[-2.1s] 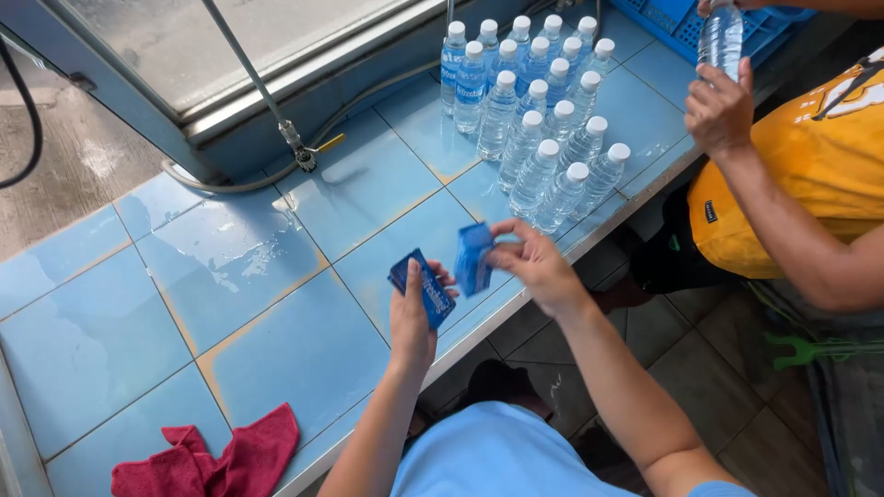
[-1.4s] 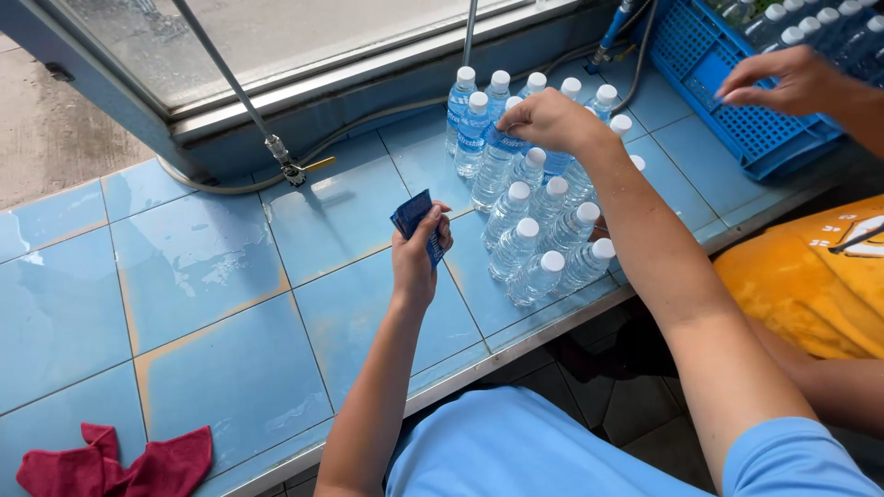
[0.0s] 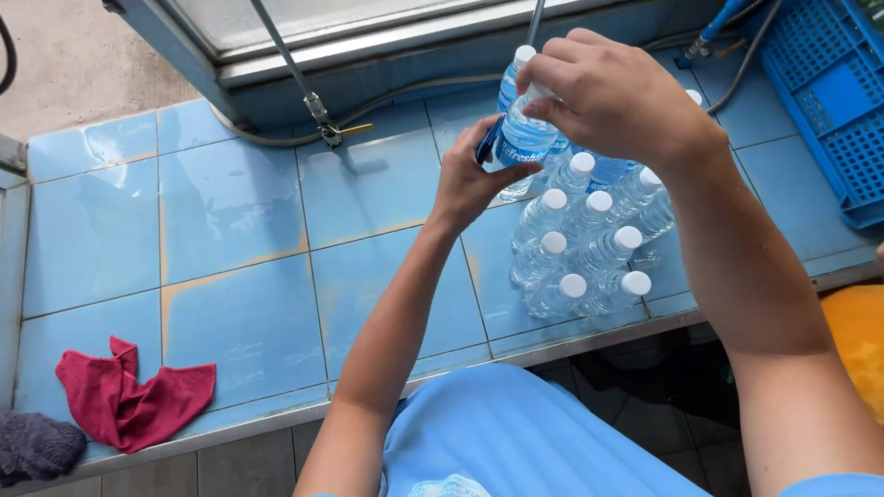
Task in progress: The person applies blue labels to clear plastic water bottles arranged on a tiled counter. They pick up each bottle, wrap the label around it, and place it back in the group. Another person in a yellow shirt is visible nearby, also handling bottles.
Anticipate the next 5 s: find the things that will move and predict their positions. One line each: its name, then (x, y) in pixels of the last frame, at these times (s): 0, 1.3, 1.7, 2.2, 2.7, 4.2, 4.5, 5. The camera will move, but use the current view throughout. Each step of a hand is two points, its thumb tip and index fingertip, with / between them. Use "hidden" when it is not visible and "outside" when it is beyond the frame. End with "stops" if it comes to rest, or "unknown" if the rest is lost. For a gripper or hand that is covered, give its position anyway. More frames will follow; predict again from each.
stack of blue labels: (489, 142) (500, 156) (510, 152) (527, 153) (564, 126) (514, 160) (502, 177) (477, 195)
clear water bottle: (569, 182) (569, 182) (569, 182) (568, 181) (602, 134) hidden hidden (568, 172)
blue sleeve label: hidden (591, 131) (576, 160) (565, 180) (598, 142) hidden hidden hidden
blue sleeve label: hidden hidden hidden hidden hidden (554, 165) (553, 177) (555, 195)
left hand: (538, 169)/(513, 119) (512, 129)/(520, 144) (537, 147)/(544, 145) (556, 172)/(556, 145) (606, 156)/(583, 96) (547, 166)/(543, 148) (533, 177)/(530, 159) (494, 178)/(508, 176)
right hand: (532, 109)/(522, 81) (594, 136)/(597, 125) (585, 154)/(583, 144) (569, 184)/(579, 161) (590, 100)/(610, 81) (569, 158)/(576, 152) (575, 173)/(579, 165) (577, 190)/(555, 196)

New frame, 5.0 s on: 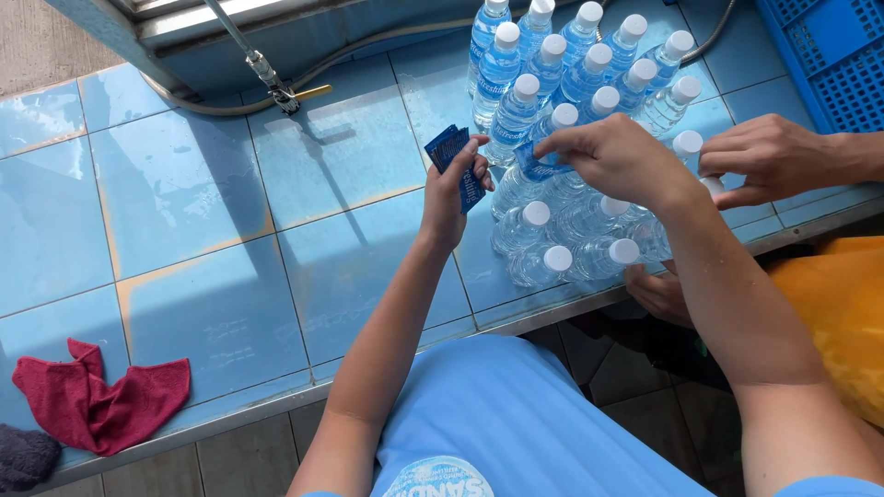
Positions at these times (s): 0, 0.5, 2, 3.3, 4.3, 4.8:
stack of blue labels: (454, 163) (472, 170) (456, 151) (502, 207) (458, 223) (482, 226)
clear water bottle: (521, 182) (523, 181) (496, 190) stops
clear water bottle: (518, 229) (518, 229) (518, 229) (525, 221) (496, 276) (496, 276)
blue sleeve label: (540, 160) (519, 182) hidden (490, 225) stops
blue sleeve label: hidden hidden (479, 161) (523, 218) (508, 233) hidden
left hand: (473, 142)/(488, 139) (515, 191)/(502, 153) (472, 139)/(474, 127) (549, 228)/(517, 174) (471, 214)/(474, 201) (494, 222)/(513, 207)
right hand: (564, 154)/(540, 161) (530, 172)/(535, 147) (496, 152)/(511, 125) (519, 202)/(534, 177) (531, 205)/(528, 152) (557, 242)/(562, 231)

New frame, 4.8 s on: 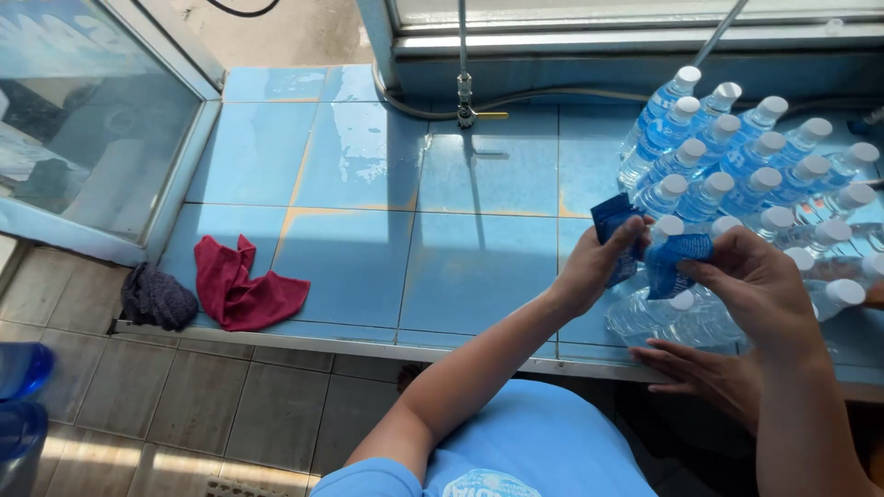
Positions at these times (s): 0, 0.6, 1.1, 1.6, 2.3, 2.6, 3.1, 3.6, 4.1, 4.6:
stack of blue labels: (617, 232) (598, 260) (614, 279) (575, 264) (553, 277) (513, 267) (601, 172) (588, 150) (543, 166) (606, 158)
clear water bottle: (644, 315) (635, 302) (625, 284) (604, 263) (582, 279) stops
blue sleeve label: (675, 264) (652, 287) (628, 287) (596, 267) (569, 280) (573, 282) (573, 282) hidden hidden hidden
blue sleeve label: hidden hidden hidden hidden hidden hidden (638, 189) (621, 170) (634, 191) (631, 194)
left hand: (634, 226)/(651, 228) (635, 284)/(638, 261) (646, 301)/(632, 248) (605, 293)/(601, 237) (584, 300)/(576, 255) (521, 249)/(543, 257) (642, 179)/(634, 169) (610, 140)/(621, 149) (557, 151)/(574, 141) (639, 187)/(639, 136)
right hand: (686, 269)/(695, 260) (663, 290)/(669, 277) (631, 277)/(648, 261) (624, 255)/(624, 229) (590, 274)/(582, 252) (602, 269)/(604, 237) (647, 191)/(671, 184) (619, 174)/(630, 168) (664, 181)/(636, 182) (632, 178)/(643, 159)

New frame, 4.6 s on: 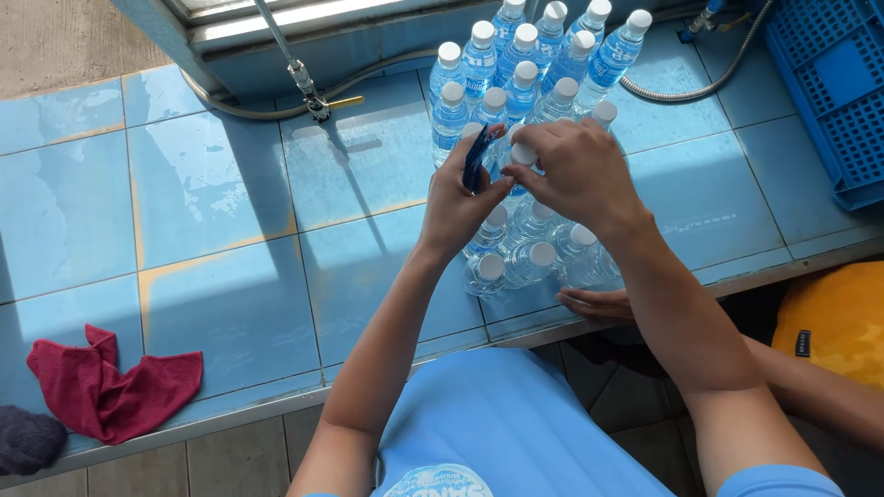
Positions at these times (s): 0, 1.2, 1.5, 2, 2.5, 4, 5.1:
stack of blue labels: (477, 156) (446, 141) (460, 116) (480, 94) (457, 96) (452, 110) (518, 52)
clear water bottle: (514, 177) (505, 193) stops
clear water bottle: hidden hidden hidden hidden (510, 149) (518, 144) (528, 146)
blue sleeve label: hidden hidden (500, 139) (533, 102) (514, 132) (515, 149) hidden
left hand: (517, 179)/(503, 126) (454, 124)/(473, 121) (502, 125)/(493, 113) (520, 107)/(519, 107) (489, 105)/(486, 118) (465, 92)/(488, 102) (544, 48)/(550, 58)
right hand: (509, 165)/(514, 143) (508, 178)/(505, 165) (497, 149)/(525, 124) (543, 112)/(566, 103) (531, 120)/(517, 111) (523, 138)/(511, 115) (583, 75)/(567, 72)

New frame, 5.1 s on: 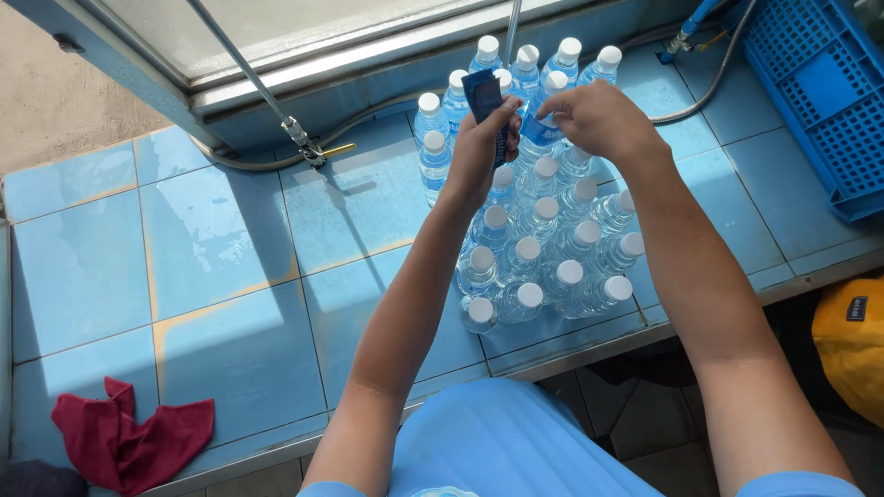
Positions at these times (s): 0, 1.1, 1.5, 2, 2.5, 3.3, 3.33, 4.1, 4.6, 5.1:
stack of blue labels: (485, 108) (554, 78) (532, 102) (479, 90) (487, 91) (480, 125) (481, 126) (523, 110) (505, 113) (486, 137)
clear water bottle: (536, 142) (577, 82) (561, 114) (540, 131) (545, 122) (554, 105) stops
clear water bottle: hidden hidden (555, 193) (555, 193) (555, 193) (555, 193) (555, 193) (572, 128) (562, 153) (543, 186)
blue sleeve label: (540, 130) (576, 88) (559, 120) (537, 142) hidden hidden hidden hidden hidden hidden
blue sleeve label: hidden hidden hidden hidden (521, 108) (538, 163) (537, 164) (553, 124) (551, 152) hidden
left hand: (507, 103)/(516, 110) (573, 115)/(561, 59) (562, 143)/(557, 95) (492, 73)/(511, 78) (536, 94)/(516, 86) (503, 117)/(512, 126) (506, 119)/(514, 126) (575, 138)/(551, 79) (534, 134)/(523, 100) (511, 127)/(509, 125)
right hand: (551, 121)/(536, 118) (574, 57)/(571, 39) (576, 86)/(559, 63) (546, 115)/(531, 104) (530, 115)/(542, 98) (554, 154)/(538, 153) (550, 155)/(539, 153) (557, 80)/(565, 56) (567, 97)/(560, 62) (533, 145)/(535, 139)

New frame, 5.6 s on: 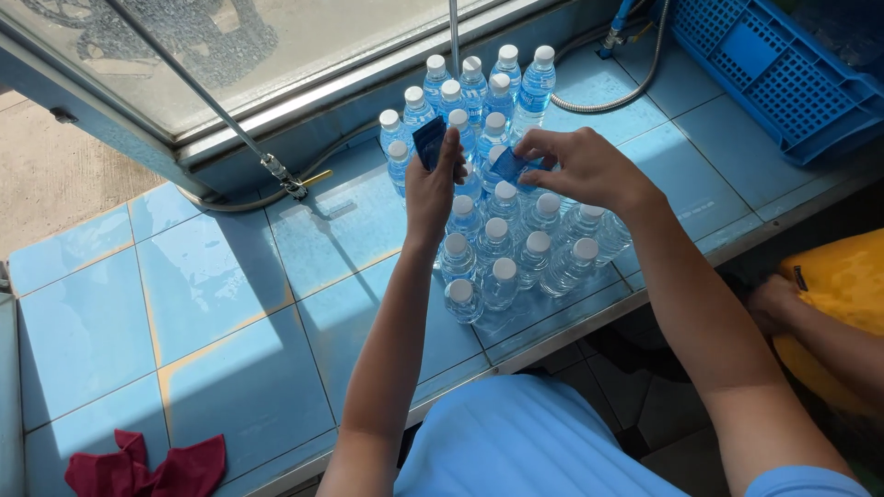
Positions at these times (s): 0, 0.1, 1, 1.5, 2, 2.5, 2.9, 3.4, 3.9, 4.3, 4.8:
stack of blue labels: (431, 144) (443, 151) (483, 147) (454, 169) (461, 181) (431, 210) (431, 200) (467, 203) (466, 208) (419, 224) (454, 214)
clear water bottle: (503, 206) (503, 206) (515, 144) (508, 176) (501, 188) (496, 198) (496, 198) hidden hidden hidden hidden
clear water bottle: (495, 242) (495, 242) (495, 242) (495, 242) (495, 242) (495, 242) (489, 243) (487, 211) (490, 213) (488, 237) hidden
blue sleeve label: (508, 166) (508, 193) (515, 156) (507, 190) hidden hidden hidden hidden hidden hidden hidden
blue sleeve label: hidden hidden hidden hidden (491, 195) (507, 228) (485, 244) (483, 220) (483, 228) (484, 251) hidden
left hand: (456, 134)/(466, 154) (473, 146)/(477, 167) (532, 169)/(499, 121) (474, 169)/(480, 153) (490, 175)/(486, 175) (429, 186)/(444, 180) (464, 207)/(467, 209) (505, 231)/(482, 181) (501, 246)/(489, 190) (422, 207)/(447, 204) (492, 211)/(483, 204)
right hand: (523, 175)/(514, 165) (521, 180)/(504, 181) (509, 116)/(511, 88) (508, 153)/(502, 124) (496, 191)/(505, 181) (509, 218)/(492, 212) (483, 236)/(491, 217) (479, 191)/(495, 175) (489, 202)/(485, 176) (493, 227)/(483, 209) (494, 219)/(501, 204)

